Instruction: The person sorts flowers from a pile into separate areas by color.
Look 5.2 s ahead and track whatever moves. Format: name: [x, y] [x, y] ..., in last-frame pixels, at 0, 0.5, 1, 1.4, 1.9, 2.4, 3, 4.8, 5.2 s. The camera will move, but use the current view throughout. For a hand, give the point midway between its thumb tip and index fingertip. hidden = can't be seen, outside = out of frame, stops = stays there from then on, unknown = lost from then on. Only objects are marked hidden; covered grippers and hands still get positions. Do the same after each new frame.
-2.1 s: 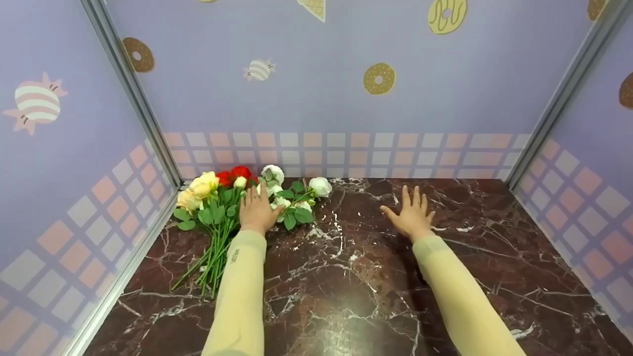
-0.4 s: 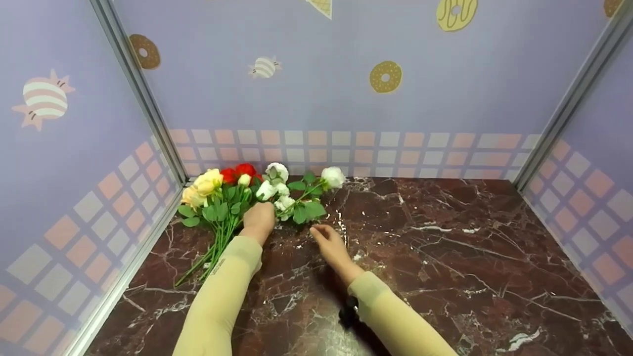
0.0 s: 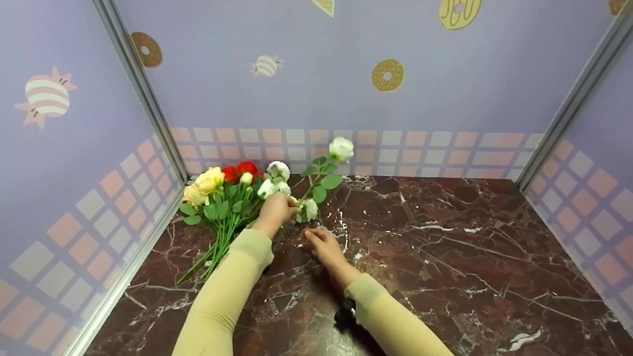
single white rose: [310, 190] [317, 193] [332, 202] [339, 201] [392, 176] [442, 177] [499, 202] hidden [516, 227]
white ruffled flower sprig with bare stem: [268, 215] [268, 215] [268, 215] [268, 215] [268, 215] [268, 215] [263, 215] [285, 208] [295, 208]
left hand: [296, 207] [316, 200] [333, 210] [332, 215] [293, 213] [246, 216] [239, 232] [285, 215] [295, 214]
right hand: [302, 228] [311, 234] [330, 245] [341, 243] [387, 224] [434, 220] [498, 239] unknown

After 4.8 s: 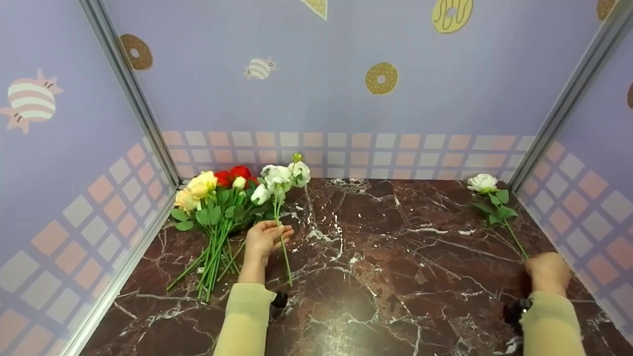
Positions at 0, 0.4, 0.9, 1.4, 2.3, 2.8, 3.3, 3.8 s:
white ruffled flower sprig with bare stem: [279, 216] [290, 216] [309, 210] [323, 210] [343, 205] [375, 196] [413, 188] [462, 195]
left hand: [279, 220] [290, 219] [310, 217] [324, 221] [329, 221] [290, 214] [251, 218] [246, 233]

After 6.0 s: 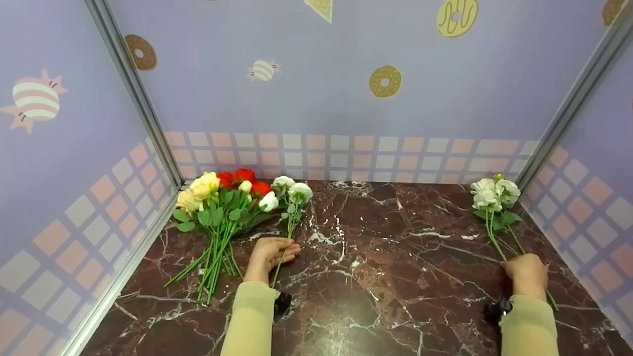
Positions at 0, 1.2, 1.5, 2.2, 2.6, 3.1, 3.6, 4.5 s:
leafy white two-bloom flower sprig: [291, 225] [316, 212] [322, 207] [339, 213] [342, 215] [347, 209] [371, 198] [446, 184]
left hand: [289, 236] [318, 228] [329, 227] [347, 234] [349, 233] [342, 228] [311, 219] [245, 220]

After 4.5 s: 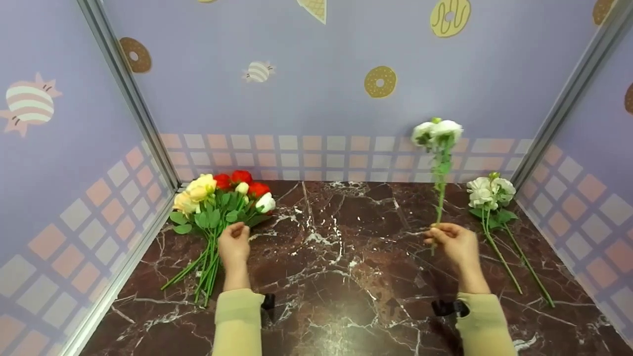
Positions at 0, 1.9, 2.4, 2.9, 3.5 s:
leafy white two-bloom flower sprig: [441, 183] [518, 232] stops
cream tulip: [233, 216] [242, 226] [257, 222] [265, 223] [282, 222]
left hand: [242, 222] [238, 234] [258, 229] [267, 229] [284, 226]
right hand: [429, 223] [527, 273] [525, 271] [525, 263] [445, 229]

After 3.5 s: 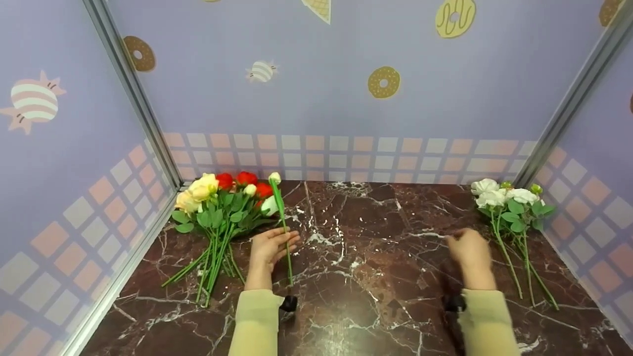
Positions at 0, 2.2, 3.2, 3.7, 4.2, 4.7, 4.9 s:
cream tulip: [284, 222] [359, 205] [444, 204] [462, 224] [458, 230] [451, 229] [451, 230]
left hand: [287, 226] [314, 220] [223, 227] [217, 244] [214, 249] [216, 244] [218, 243]
right hand: [448, 231] [359, 242] [439, 232] [462, 244] [462, 249] [456, 250] [456, 250]

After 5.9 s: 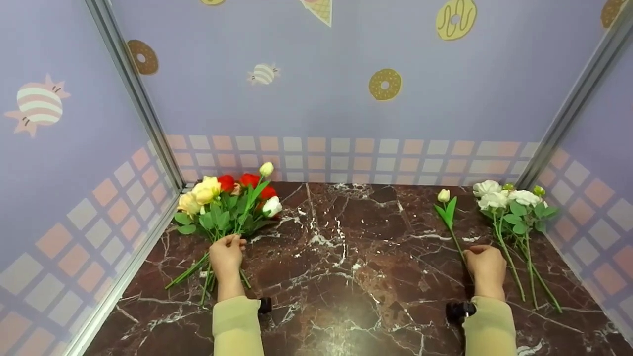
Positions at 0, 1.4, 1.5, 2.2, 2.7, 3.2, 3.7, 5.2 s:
cream tulip: [243, 216] [307, 219] [312, 219] [329, 212] [341, 205] [371, 195] [413, 195] [461, 231]
red rose: [248, 183] [248, 183] [248, 183] [248, 183] [248, 183] [248, 183] [248, 183] [254, 215]
left hand: [235, 232] [321, 230] [327, 232] [340, 234] [322, 226] [272, 221] [235, 234] [259, 238]
right hand: [464, 246] [346, 254] [342, 256] [336, 260] [347, 251] [372, 237] [412, 230] [466, 255]

